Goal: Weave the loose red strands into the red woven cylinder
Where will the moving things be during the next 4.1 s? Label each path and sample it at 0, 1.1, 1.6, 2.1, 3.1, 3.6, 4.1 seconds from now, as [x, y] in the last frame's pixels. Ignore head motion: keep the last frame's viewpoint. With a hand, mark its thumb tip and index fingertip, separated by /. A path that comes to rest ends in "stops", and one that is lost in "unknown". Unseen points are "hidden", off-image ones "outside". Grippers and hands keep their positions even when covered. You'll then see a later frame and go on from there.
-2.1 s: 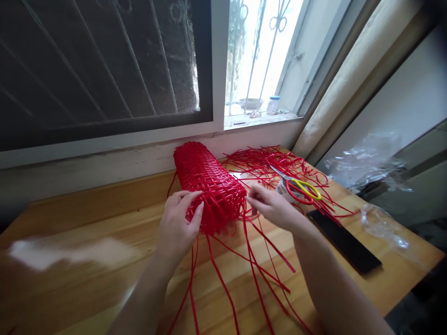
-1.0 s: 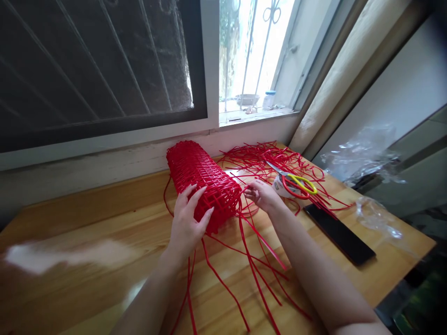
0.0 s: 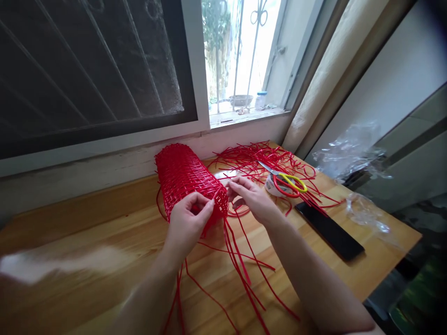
red woven cylinder with trailing strands: [190, 182] [192, 184] [192, 184] [192, 185] [183, 189] stops
left hand: [217, 202]/[212, 210] [204, 217]/[208, 213] [210, 215]/[206, 210] [204, 218]/[204, 212] [197, 224]/[202, 209] [218, 233]/[221, 222] [201, 226]/[196, 237]
right hand: [229, 184]/[230, 188] [224, 210]/[217, 205] [237, 197]/[243, 202] [249, 193]/[248, 191] [222, 201]/[227, 207] [222, 222]/[224, 220] [222, 200]/[227, 206]

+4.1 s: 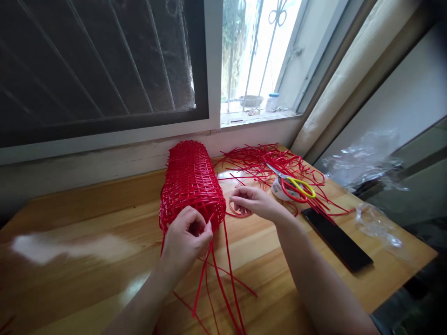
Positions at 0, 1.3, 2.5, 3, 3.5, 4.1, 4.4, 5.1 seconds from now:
red woven cylinder with trailing strands: [192, 186] [197, 186] [194, 189] [176, 193] [176, 194] [179, 192] [179, 189] [161, 194]
left hand: [208, 223]/[202, 233] [191, 208]/[194, 199] [190, 218]/[181, 188] [161, 225]/[156, 212] [154, 229]/[143, 215] [178, 225]/[190, 205] [188, 217]/[188, 211] [148, 224]/[145, 234]
right hand: [230, 199]/[234, 205] [234, 200]/[238, 205] [230, 220]/[220, 204] [212, 212]/[208, 191] [212, 217]/[202, 215] [220, 205]/[212, 198] [217, 206]/[212, 200] [188, 214]/[179, 201]

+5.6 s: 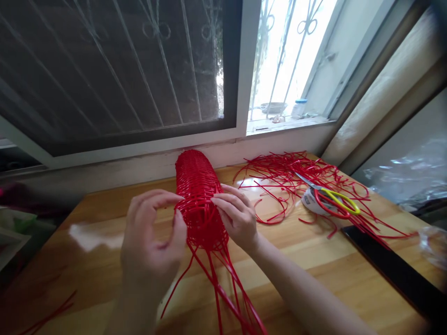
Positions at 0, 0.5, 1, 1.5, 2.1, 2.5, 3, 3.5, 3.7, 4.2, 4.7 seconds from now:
red woven cylinder with trailing strands: [200, 197] [201, 194] [190, 198] [204, 199] [204, 196] [205, 198] [206, 198] [210, 198] stops
left hand: [179, 212]/[180, 201] [213, 218]/[215, 215] [183, 213]/[188, 209] [177, 209]/[174, 193] [204, 212]/[205, 212] [194, 205]/[182, 185] [194, 209]/[201, 202] [193, 213]/[204, 204] [192, 216]/[201, 219] [197, 225]/[208, 221] [206, 218]/[215, 209]
right hand: [222, 207]/[208, 201] [229, 206]/[222, 199] [217, 221]/[210, 222] [236, 199]/[232, 198] [235, 200]/[230, 201] [240, 206]/[241, 203] [240, 213]/[242, 208] [255, 224]/[252, 215] [257, 219]/[253, 218] [259, 214]/[270, 211] [251, 214]/[262, 214]

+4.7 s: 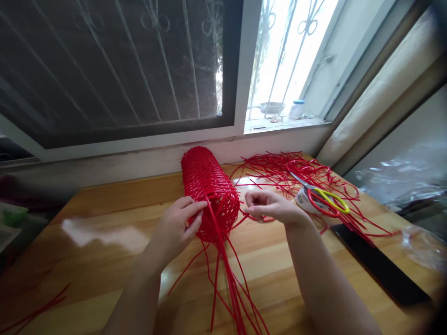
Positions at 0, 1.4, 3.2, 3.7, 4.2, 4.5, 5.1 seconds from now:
red woven cylinder with trailing strands: [209, 193] [210, 193] [208, 202] [208, 203] [209, 204] [207, 203] [205, 200]
left hand: [202, 214]/[210, 206] [207, 219]/[204, 216] [98, 216]/[118, 232] [221, 256]/[205, 273] [188, 243]/[193, 240] [170, 252]/[179, 236] [202, 211]/[202, 209]
right hand: [246, 211]/[256, 211] [252, 218]/[260, 217] [241, 214]/[250, 211] [237, 214]/[245, 211] [243, 211]/[251, 209] [239, 212]/[248, 210] [229, 214]/[239, 214]

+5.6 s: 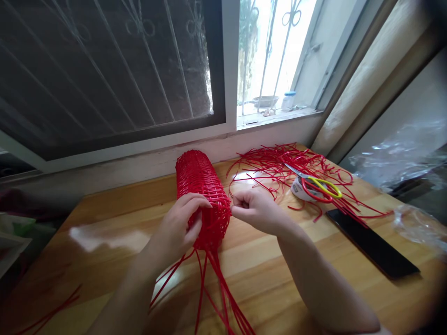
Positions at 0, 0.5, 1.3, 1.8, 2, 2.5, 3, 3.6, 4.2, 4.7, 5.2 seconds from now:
left hand: [201, 215]/[214, 210] [212, 215]/[215, 219] [187, 233]/[180, 243] [174, 241]/[164, 253] [181, 242]/[172, 252] [191, 235]/[186, 245] [194, 232]/[188, 242] [196, 221]/[192, 225] [194, 218]/[195, 213] [226, 215]/[226, 216] [216, 222]/[220, 219]
right hand: [233, 209]/[245, 213] [214, 202]/[226, 212] [208, 206]/[211, 210] [210, 215]/[205, 216] [209, 218]/[204, 216] [214, 215]/[215, 218] [213, 220]/[207, 212] [211, 212]/[207, 214] [226, 214]/[230, 221] [226, 211]/[234, 218] [219, 214]/[225, 217]

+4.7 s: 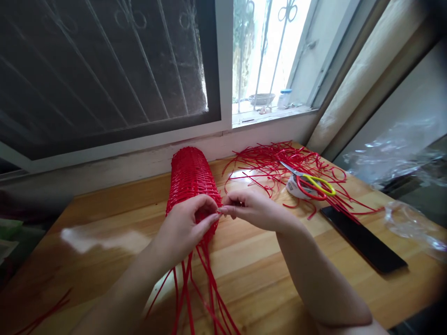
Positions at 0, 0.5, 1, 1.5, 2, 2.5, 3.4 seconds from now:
red woven cylinder with trailing strands: [193, 192] [190, 192] [185, 194] [184, 194] [186, 193] [186, 193] [203, 189]
left hand: [220, 215]/[220, 215] [210, 222]/[214, 219] [183, 226]/[179, 233] [182, 230]/[177, 238] [191, 222]/[188, 226] [189, 215]/[190, 221] [195, 212]/[209, 201]
right hand: [220, 210]/[228, 218] [213, 213]/[219, 217] [198, 220]/[188, 215] [197, 225]/[187, 219] [200, 222]/[195, 217] [205, 216]/[208, 220] [243, 206]/[241, 207]

